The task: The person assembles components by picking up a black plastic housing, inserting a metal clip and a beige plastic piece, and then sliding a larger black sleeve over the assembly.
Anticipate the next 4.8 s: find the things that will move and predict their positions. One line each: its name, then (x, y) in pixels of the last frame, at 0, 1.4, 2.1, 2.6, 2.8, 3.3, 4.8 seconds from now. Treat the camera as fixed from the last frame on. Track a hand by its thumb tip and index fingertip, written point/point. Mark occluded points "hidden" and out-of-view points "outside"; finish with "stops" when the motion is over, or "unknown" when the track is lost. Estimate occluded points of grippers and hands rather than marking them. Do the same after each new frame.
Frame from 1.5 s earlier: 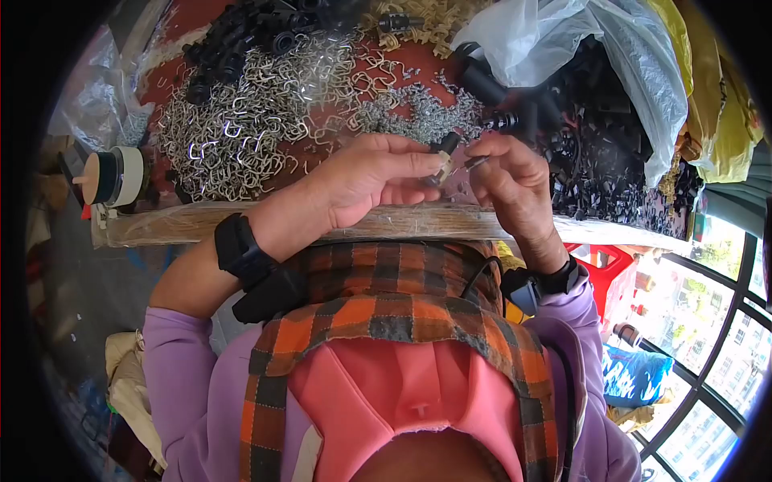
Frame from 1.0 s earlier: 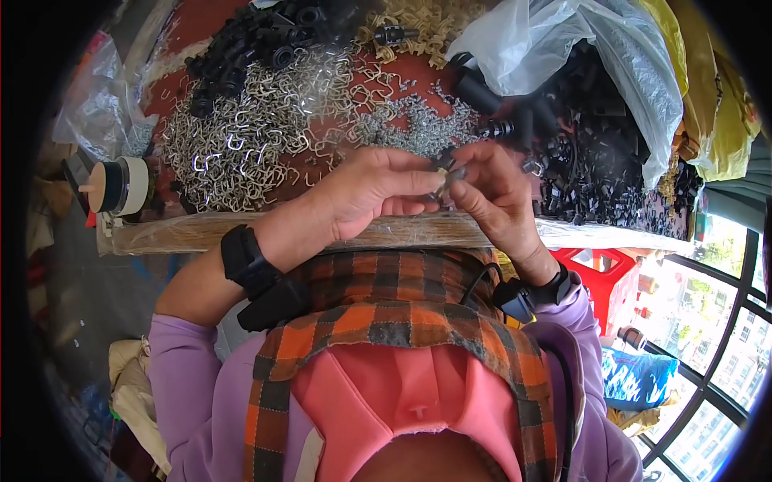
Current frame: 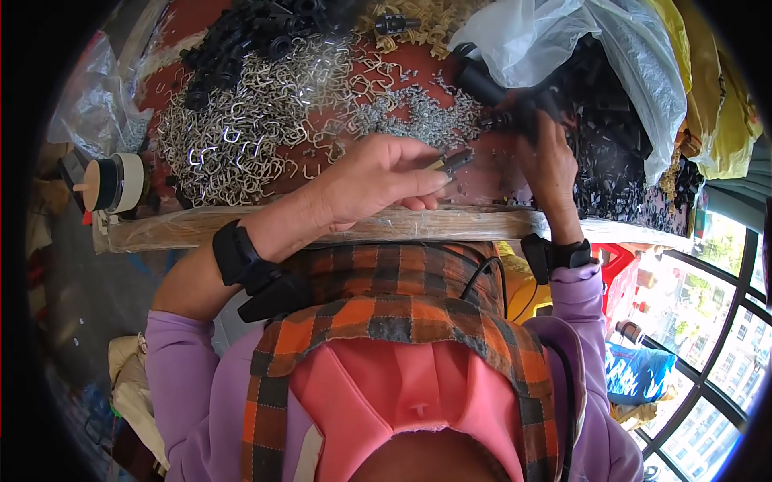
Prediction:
large black sleeve: (527, 118) (457, 200) (493, 202) hidden hidden hidden hidden
left hand: (444, 179)/(443, 178) (439, 194)/(433, 188) (452, 178)/(447, 156) (269, 43)/(273, 14) (265, 48)/(271, 28) (274, 45)/(287, 28) (415, 150)/(435, 151)
right hand: (526, 137)/(543, 118) (455, 162)/(438, 144) (474, 217)/(492, 165) (581, 304)/(588, 303) (572, 234)/(572, 229) (496, 156)/(500, 148) (449, 181)/(454, 172)

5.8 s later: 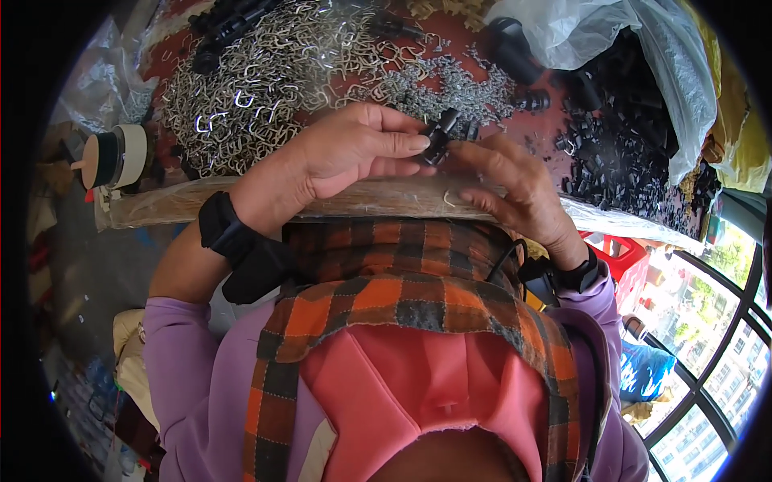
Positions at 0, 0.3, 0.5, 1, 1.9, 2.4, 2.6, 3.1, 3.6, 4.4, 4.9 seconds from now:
black plastic housing: (439, 136) (410, 136) (426, 141) (463, 148) (453, 125) (464, 137) (466, 135) (466, 136) (464, 131) (445, 114) (411, 95)
U-shaped metal clip: (449, 198) hidden hidden hidden (476, 146) hidden hidden hidden hidden hidden hidden
left hand: (418, 138)/(431, 136) (387, 139)/(403, 135) (405, 143)/(418, 139) (433, 145)/(452, 141) (425, 126)/(449, 125) (437, 141)/(460, 135) (441, 142)/(461, 139) (442, 140)/(458, 140) (448, 143)/(459, 147) (423, 118)/(440, 124) (394, 100)/(411, 107)
right hand: (466, 189)/(467, 158) (456, 193)/(447, 170) (463, 176)/(456, 164) (468, 161)/(455, 138) (491, 149)/(487, 149) (476, 160)/(483, 158) (478, 163)/(482, 160) (478, 167)/(484, 163) (469, 164)/(475, 159) (475, 141)/(482, 116) (497, 40)/(495, 27)

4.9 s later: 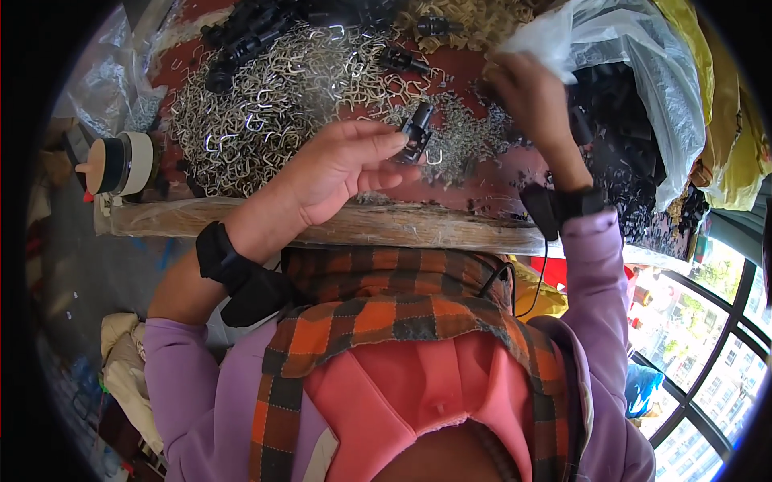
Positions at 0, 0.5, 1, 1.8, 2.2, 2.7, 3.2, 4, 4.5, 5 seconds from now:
black plastic housing: (415, 133) (450, 153) (458, 165) (464, 167) (447, 153) (425, 139) (476, 158) (480, 178) (365, 109) (458, 157)
beige plastic piece: hidden (541, 181) (536, 184) (465, 180) (445, 160) (423, 144) (474, 168) (475, 179) (361, 120) (395, 137)
small black plastic cap: (471, 168) (471, 168) (471, 168) (471, 168) (471, 168) (480, 165) (490, 163) hidden hidden hidden
large black sleeve: (513, 97) (513, 97) (513, 97) (513, 97) (513, 97) (513, 97) (513, 97) (513, 97) (528, 107) (505, 160)
left hand: (399, 138)/(414, 143) (428, 154)/(443, 158) (437, 167)/(450, 167) (448, 173)/(458, 169) (436, 155)/(440, 154) (410, 135)/(419, 144) (469, 164)/(472, 163) (476, 175)/(478, 187) (369, 110)/(378, 111) (443, 155)/(449, 148)
right hand: (498, 76)/(496, 63) (548, 185)/(550, 180) (548, 191)/(546, 184) (480, 183)/(481, 177) (503, 176)/(506, 164) (470, 173)/(472, 159) (505, 165)/(496, 169) (489, 184)/(503, 158) (534, 127)/(538, 106) (528, 194)/(519, 151)

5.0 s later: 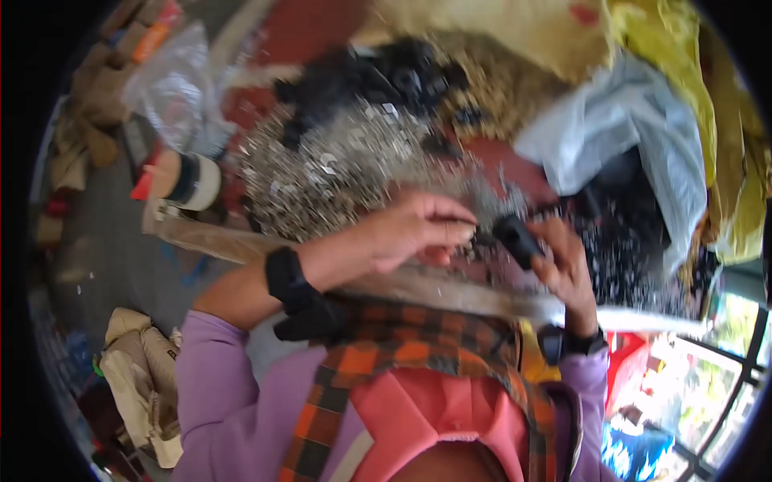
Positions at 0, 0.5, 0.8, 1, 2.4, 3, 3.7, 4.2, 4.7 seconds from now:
black plastic housing: (480, 239) (477, 239) (468, 249) (464, 249) hidden hidden hidden hidden hidden
beige plastic piece: (431, 218) (455, 235) (471, 246) (466, 248) hidden hidden hidden hidden hidden
large black sleeve: (519, 241) (516, 257) (505, 270) (500, 268) (494, 245) (508, 281) (581, 400) (545, 294) (567, 317)
black plastic housing: (442, 147) (442, 147) (442, 147) (442, 147) (442, 147) (442, 147) (432, 141) (512, 192) (519, 185)
left hand: (468, 236)/(474, 230) (465, 235)/(472, 226) (473, 251)/(477, 238) (468, 251)/(471, 239) (476, 233)/(477, 226) (484, 252)/(483, 232) (430, 149)/(440, 127) (514, 202)/(515, 203) (522, 204)/(522, 204)
right hand: (535, 271)/(532, 233) (534, 273)/(523, 248) (523, 280)/(514, 253) (523, 276)/(513, 253) (519, 237)/(502, 235) (501, 310)/(497, 245) (593, 389)/(589, 386) (576, 299)/(535, 264) (570, 327)/(556, 301)

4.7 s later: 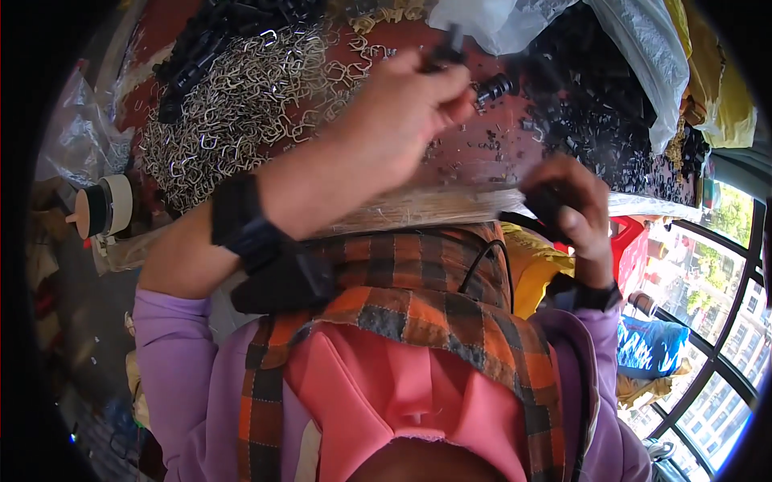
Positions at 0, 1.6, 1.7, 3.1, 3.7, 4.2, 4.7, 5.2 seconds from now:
black plastic housing: (445, 53) (411, 116) (400, 117) (397, 105) (420, 122) (427, 127) (380, 105) (297, 89)
left hand: (453, 74)/(456, 75) (429, 129)/(426, 122) (427, 132)/(422, 127) (428, 118)/(422, 129) (403, 115)/(429, 120) (408, 132)/(431, 138) (367, 112)/(390, 115) (288, 92)/(311, 93)
right hand: (559, 222)/(535, 190) (439, 125)/(434, 121) (441, 126)/(433, 123) (436, 147)/(441, 142) (443, 147)/(444, 137) (435, 155)/(431, 144) (405, 115)/(404, 102) (371, 63)/(374, 54)

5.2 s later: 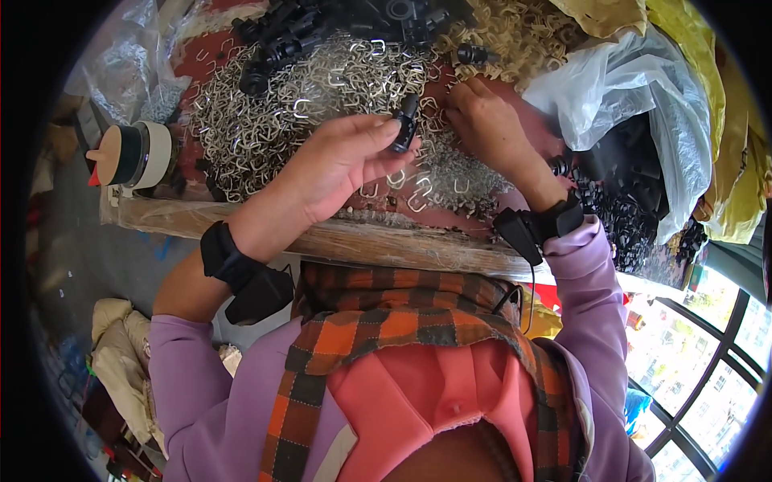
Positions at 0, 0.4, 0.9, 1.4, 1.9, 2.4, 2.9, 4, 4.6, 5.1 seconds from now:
black plastic housing: (404, 123) (407, 121) (433, 117) (483, 141) (484, 153) (476, 159) (490, 183) (432, 128) (508, 162) hidden
left hand: (393, 121)/(409, 128) (394, 126)/(409, 123) (423, 120)/(435, 121) (467, 146)/(482, 143) (474, 160)/(488, 153) (460, 168)/(471, 161) (471, 185)/(484, 182) (424, 130)/(433, 133) (495, 165)/(505, 165) unknown
right hand: (453, 110)/(458, 103) (462, 108)/(467, 101) (469, 119)/(477, 114) (500, 148)/(494, 137) (500, 167)/(498, 170) (512, 185)/(507, 189) (499, 203)/(503, 202) (473, 92)/(479, 81) (545, 178)/(535, 189) (523, 185)/(517, 186)

